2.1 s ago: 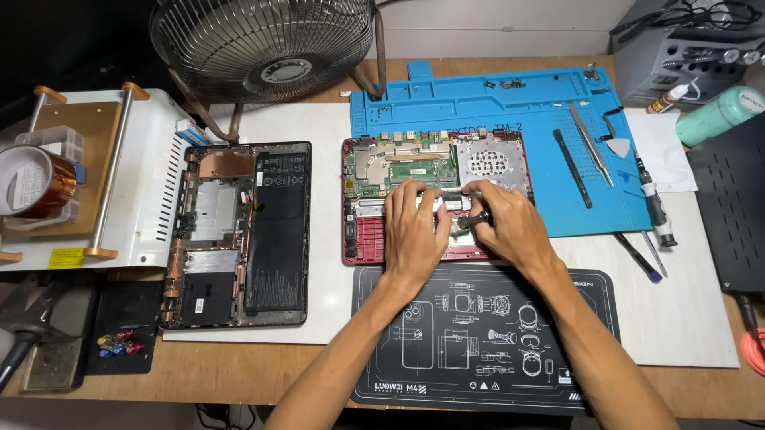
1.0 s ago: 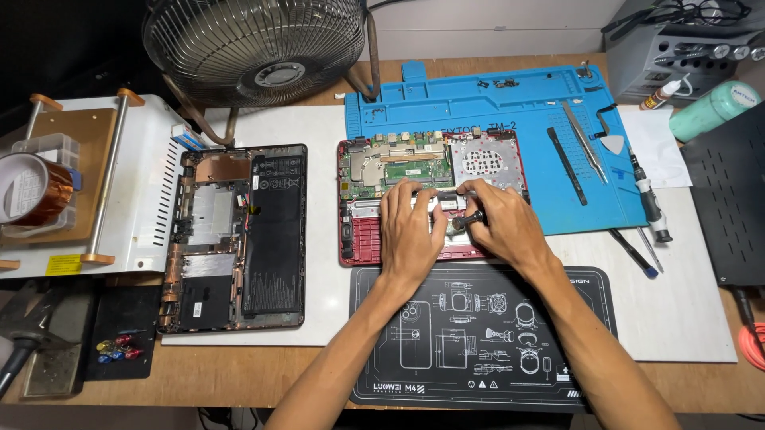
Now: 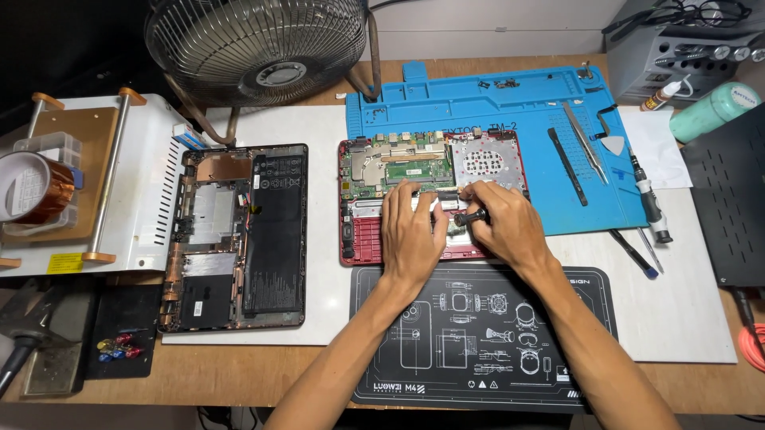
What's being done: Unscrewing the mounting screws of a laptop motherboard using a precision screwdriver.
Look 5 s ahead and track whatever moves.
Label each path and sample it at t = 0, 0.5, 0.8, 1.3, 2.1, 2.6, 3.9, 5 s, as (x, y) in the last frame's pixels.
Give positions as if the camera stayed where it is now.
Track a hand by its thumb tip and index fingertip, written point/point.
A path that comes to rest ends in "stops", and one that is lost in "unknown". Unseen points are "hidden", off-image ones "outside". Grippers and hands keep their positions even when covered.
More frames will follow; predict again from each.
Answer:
left hand: (435, 206)/(435, 201) (439, 211)/(436, 203) (438, 209)/(437, 203) (438, 207)/(439, 207) (446, 208)/(449, 202) (450, 209)/(457, 205) (465, 215)/(463, 209) (465, 217)/(471, 211)
right hand: (476, 204)/(466, 200) (471, 207)/(463, 205) (475, 207)/(461, 203) (477, 205)/(461, 203) (481, 200)/(466, 196) (472, 206)/(463, 198) (472, 202)/(462, 196) (464, 199)/(461, 183)

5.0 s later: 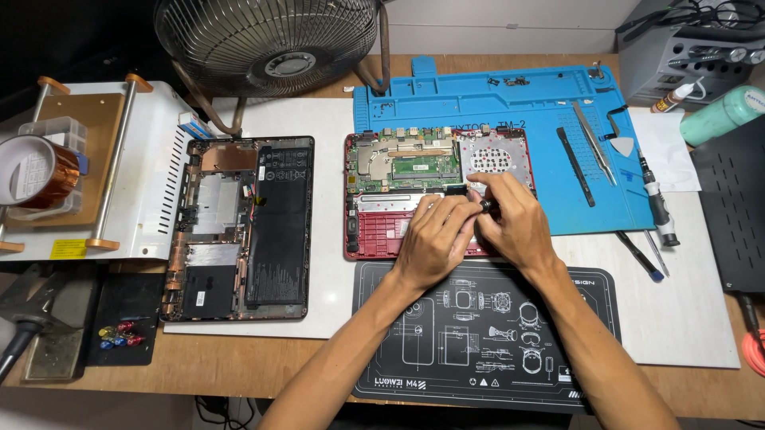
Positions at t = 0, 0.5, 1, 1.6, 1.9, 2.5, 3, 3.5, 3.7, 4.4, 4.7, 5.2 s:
black and silver precision screwdriver: (488, 207) (477, 198) (477, 191) (501, 198) (501, 203) (497, 209) (519, 221) (489, 215) (454, 231) (392, 229) (393, 235) (391, 237)
black laptop speaker module: (353, 231) (353, 231) (353, 231) (353, 231) (353, 231) (353, 231) (353, 231) (353, 231) (353, 231) (353, 231) (353, 231) (330, 214)
left hand: (473, 214)/(479, 209) (465, 210)/(472, 207) (480, 221)/(481, 218) (465, 216)/(468, 201) (439, 200)/(446, 193) (444, 204)/(449, 200) (376, 178)/(384, 177) (352, 185)/(359, 180) (353, 186)/(357, 180) (351, 189)/(356, 181) (350, 191)/(356, 184) (351, 200)/(356, 194)
right hand: (471, 197)/(469, 180) (475, 201)/(469, 182) (475, 201)/(463, 185) (480, 192)/(476, 170) (483, 210)/(475, 182) (479, 214)/(471, 186) (500, 224)/(489, 192) (480, 210)/(476, 196) (453, 213)/(450, 205) (386, 204)/(375, 193) (388, 210)/(370, 194) (382, 214)/(364, 196)

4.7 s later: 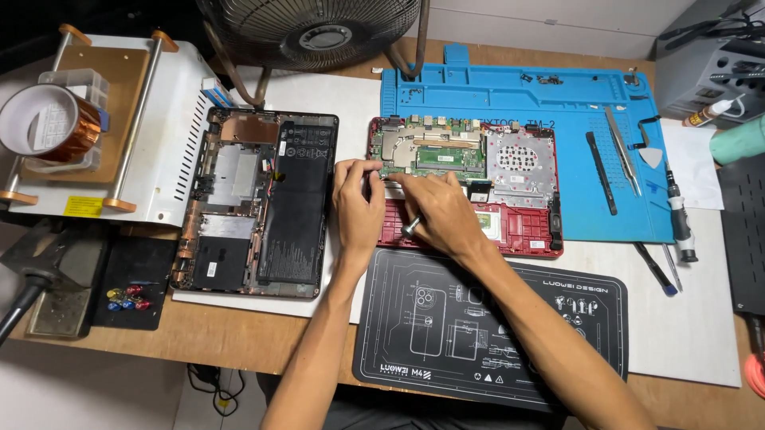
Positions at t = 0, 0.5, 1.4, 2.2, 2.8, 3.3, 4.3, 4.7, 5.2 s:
right hand: (410, 198)/(393, 181) (403, 202)/(387, 182) (399, 196)/(385, 182) (393, 191)/(386, 178) stops

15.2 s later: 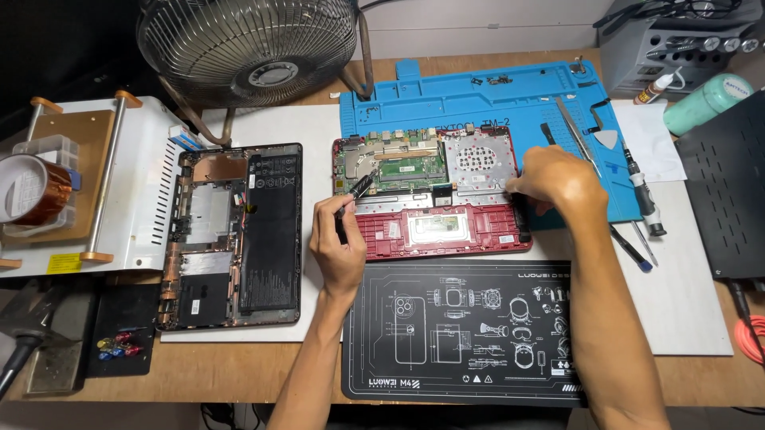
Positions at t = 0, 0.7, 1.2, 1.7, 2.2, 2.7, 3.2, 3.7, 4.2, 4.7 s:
black laptop speaker module: (521, 215) (522, 220) (514, 210) (500, 186) (496, 189) (495, 181) (491, 169) hidden hidden hidden
right hand: (516, 189)/(529, 199) (503, 191)/(526, 202) (505, 201)/(526, 203) (493, 195)/(515, 196) (490, 203)/(496, 211) (483, 209)/(497, 199) (474, 189)/(486, 188) (486, 231)/(487, 231) (479, 220)/(486, 210) (459, 214)/(466, 197)

